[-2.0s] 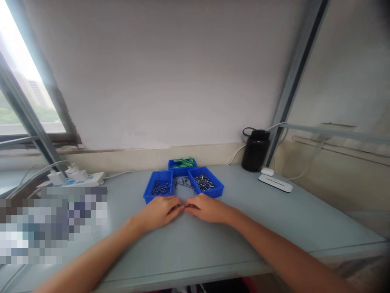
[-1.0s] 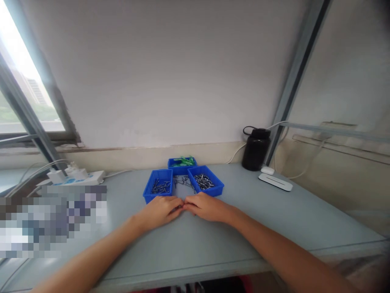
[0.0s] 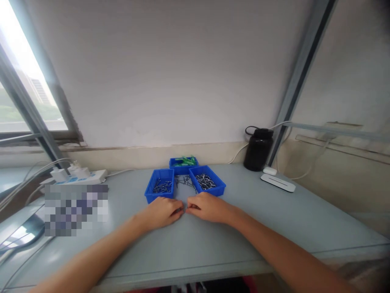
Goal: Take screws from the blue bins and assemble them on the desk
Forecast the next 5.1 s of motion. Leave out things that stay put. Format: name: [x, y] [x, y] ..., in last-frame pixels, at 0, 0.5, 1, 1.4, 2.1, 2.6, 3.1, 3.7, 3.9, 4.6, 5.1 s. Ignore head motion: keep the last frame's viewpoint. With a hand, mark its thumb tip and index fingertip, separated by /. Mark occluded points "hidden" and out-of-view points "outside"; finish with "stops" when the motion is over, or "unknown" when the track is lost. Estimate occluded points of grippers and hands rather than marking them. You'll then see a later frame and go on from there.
small metal screw: [185, 211] [183, 208] [185, 208] hidden hidden [185, 208] [188, 211] [184, 211] [184, 211] [188, 210] [182, 198]
left hand: [181, 212]/[180, 214] [179, 208]/[179, 210] [184, 209]/[182, 211] [183, 210]/[183, 211] [187, 213]/[183, 214] [181, 210]/[177, 213] [186, 214]/[185, 216] [180, 214]/[182, 217] [181, 213]/[182, 215] [185, 213]/[185, 215] [180, 203]/[178, 207]
right hand: [189, 210]/[190, 213] [186, 209]/[187, 212] [187, 210]/[187, 215] [187, 209]/[190, 215] [184, 211]/[191, 218] [189, 207]/[189, 211] [188, 215]/[190, 218] [187, 213]/[187, 213] [187, 212]/[186, 212] [191, 214]/[191, 216] [185, 203]/[181, 198]

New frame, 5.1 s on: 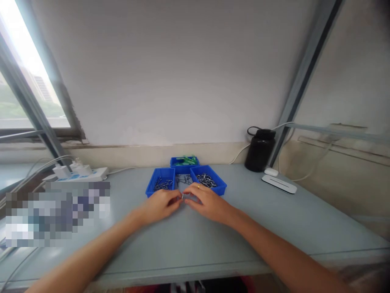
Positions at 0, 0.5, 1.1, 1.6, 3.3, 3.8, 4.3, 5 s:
left hand: [180, 201]/[179, 206] [159, 179]/[154, 183] [178, 208]/[173, 211] [179, 208]/[178, 207] [182, 209]/[179, 210] stops
right hand: [186, 201]/[182, 196] [177, 209]/[180, 192] [182, 208]/[178, 208] [188, 203]/[183, 207] unknown

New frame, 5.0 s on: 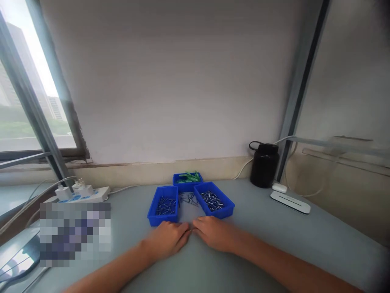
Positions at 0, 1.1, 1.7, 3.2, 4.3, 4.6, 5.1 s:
small metal screw: [191, 229] [191, 231] [191, 230] [194, 235] [195, 232] [194, 240] [193, 233]
left hand: [189, 235]/[184, 237] [188, 231]/[189, 237] [186, 231]/[189, 233] [189, 232]/[185, 240] [189, 231]/[190, 235] [195, 242]/[188, 251] [193, 234]/[194, 242]
right hand: [194, 229]/[196, 233] [198, 228]/[200, 239] [195, 228]/[196, 238] [203, 236]/[205, 242] [202, 233]/[205, 240] [198, 237]/[197, 243] [195, 238]/[194, 234]

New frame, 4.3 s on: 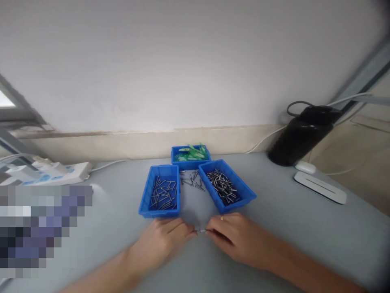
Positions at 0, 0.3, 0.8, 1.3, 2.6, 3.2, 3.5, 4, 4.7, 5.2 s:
small metal screw: [200, 231] [200, 244] [200, 237] [199, 229] [205, 225] hidden hidden hidden hidden hidden
left hand: [194, 237]/[194, 235] [201, 245]/[191, 251] [200, 244]/[200, 248] [194, 234]/[200, 226] [192, 240]/[186, 247] [190, 249]/[181, 253] [190, 248]/[180, 252] [190, 247]/[182, 250] [197, 247]/[192, 243] [198, 238]/[190, 248]
right hand: [210, 232]/[214, 239] [207, 247]/[205, 251] [204, 251]/[201, 243] [211, 230]/[210, 233] [215, 228]/[217, 236] [196, 203]/[192, 193] [196, 203]/[191, 200] [195, 211]/[192, 208] [203, 237]/[194, 239] [204, 229]/[197, 235]

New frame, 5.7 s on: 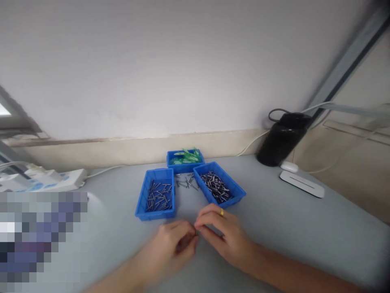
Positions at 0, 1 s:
left hand: [193, 238]/[191, 245] [187, 231]/[186, 235]
right hand: [201, 224]/[196, 229] [200, 234]/[198, 237]

